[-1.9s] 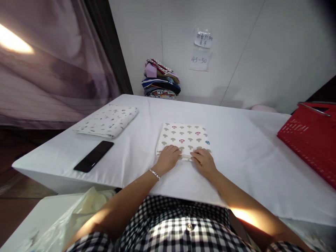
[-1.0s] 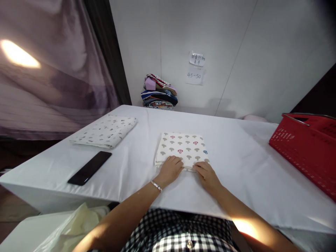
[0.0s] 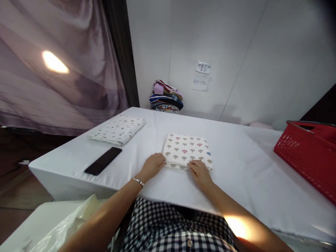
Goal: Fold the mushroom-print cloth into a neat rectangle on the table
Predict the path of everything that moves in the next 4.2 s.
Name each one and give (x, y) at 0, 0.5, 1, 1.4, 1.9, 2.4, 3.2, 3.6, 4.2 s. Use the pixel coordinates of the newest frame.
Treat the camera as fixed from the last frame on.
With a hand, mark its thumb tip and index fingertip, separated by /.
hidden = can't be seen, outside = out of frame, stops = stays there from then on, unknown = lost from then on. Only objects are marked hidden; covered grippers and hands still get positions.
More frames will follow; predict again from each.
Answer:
left hand: (165, 162)/(165, 162) (165, 156)/(163, 155) (162, 156)/(164, 151) (160, 160)/(162, 156) (191, 159)/(191, 151) (191, 161)/(190, 152) stops
right hand: (192, 167)/(186, 165) (192, 168)/(187, 166) (193, 170)/(187, 165) (192, 172)/(186, 165) (193, 173)/(185, 166) (197, 147)/(195, 140) (171, 141)/(171, 135) (165, 142)/(166, 136) (183, 143)/(183, 137)

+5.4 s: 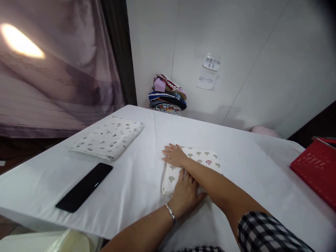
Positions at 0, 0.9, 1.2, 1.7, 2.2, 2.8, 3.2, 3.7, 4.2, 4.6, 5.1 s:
mushroom-print cloth: (192, 170) (195, 170) (195, 171) (196, 171) (199, 164) stops
left hand: (207, 194)/(203, 172) (206, 194)/(201, 175) (205, 193)/(201, 175) (207, 193)/(201, 175) (209, 183)/(205, 171) (211, 186)/(212, 180) (210, 186)/(210, 181) (209, 185)/(207, 183) (214, 186)/(212, 182) (223, 181)/(222, 179) (224, 178)/(220, 180)
right hand: (163, 159)/(162, 152) (207, 161)/(207, 152) (212, 167)/(214, 158) (222, 184)/(221, 172) (228, 175)/(226, 168) (232, 187)/(229, 178) (230, 184)/(227, 178) (232, 184)/(228, 179) (230, 184)/(227, 179) stops

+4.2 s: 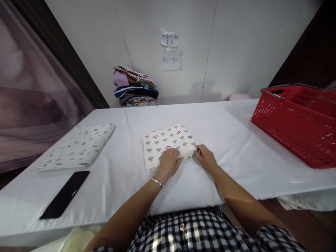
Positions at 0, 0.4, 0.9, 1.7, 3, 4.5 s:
left hand: (181, 158)/(180, 155) (190, 151)/(189, 150) (190, 149)/(189, 152) (188, 156)/(188, 156) (151, 170)/(153, 171) (153, 158)/(146, 153)
right hand: (196, 152)/(195, 149) (196, 151)/(195, 148) (196, 151)/(195, 149) (197, 152)/(196, 149) (192, 160)/(185, 151) (186, 143)/(187, 136)

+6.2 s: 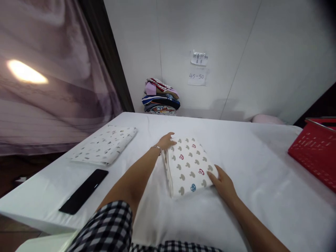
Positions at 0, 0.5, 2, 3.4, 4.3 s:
mushroom-print cloth: (190, 165) (189, 165) (188, 167) (188, 170) (186, 173)
left hand: (175, 144)/(173, 135) (159, 154)/(159, 154) (169, 166)/(167, 164) (165, 160)/(162, 155) (166, 160)/(163, 155)
right hand: (211, 172)/(210, 165) (210, 173)/(211, 166) (187, 192)/(172, 181) (204, 157)/(210, 151) (183, 151)/(183, 149)

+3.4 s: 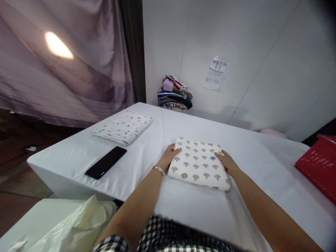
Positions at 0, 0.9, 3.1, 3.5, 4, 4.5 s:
mushroom-print cloth: (198, 162) (197, 165) (192, 166) (188, 161) (182, 157) (181, 156)
left hand: (181, 148)/(175, 144) (182, 149)/(177, 145) (176, 146)/(164, 141) (180, 143)/(169, 132) (203, 164)/(200, 162) (199, 169)/(200, 168)
right hand: (215, 153)/(220, 150) (196, 145)/(195, 144) (210, 157)/(208, 157) (208, 163)/(210, 157) (209, 155)/(205, 155) (205, 146)/(204, 145)

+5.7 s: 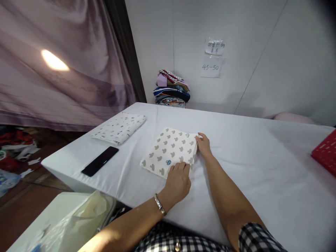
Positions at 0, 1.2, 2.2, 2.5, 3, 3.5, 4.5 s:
left hand: (187, 178)/(190, 169) (156, 173)/(161, 161) (144, 167)/(151, 154) (145, 167)/(151, 154) (142, 148)/(142, 142) (155, 148)/(151, 143) (158, 161)/(160, 157)
right hand: (196, 137)/(197, 134) (181, 148)/(180, 143) (188, 146)/(188, 140) (192, 143)/(192, 138) (192, 144)/(193, 141) (195, 147)/(196, 142) (189, 161)/(185, 157)

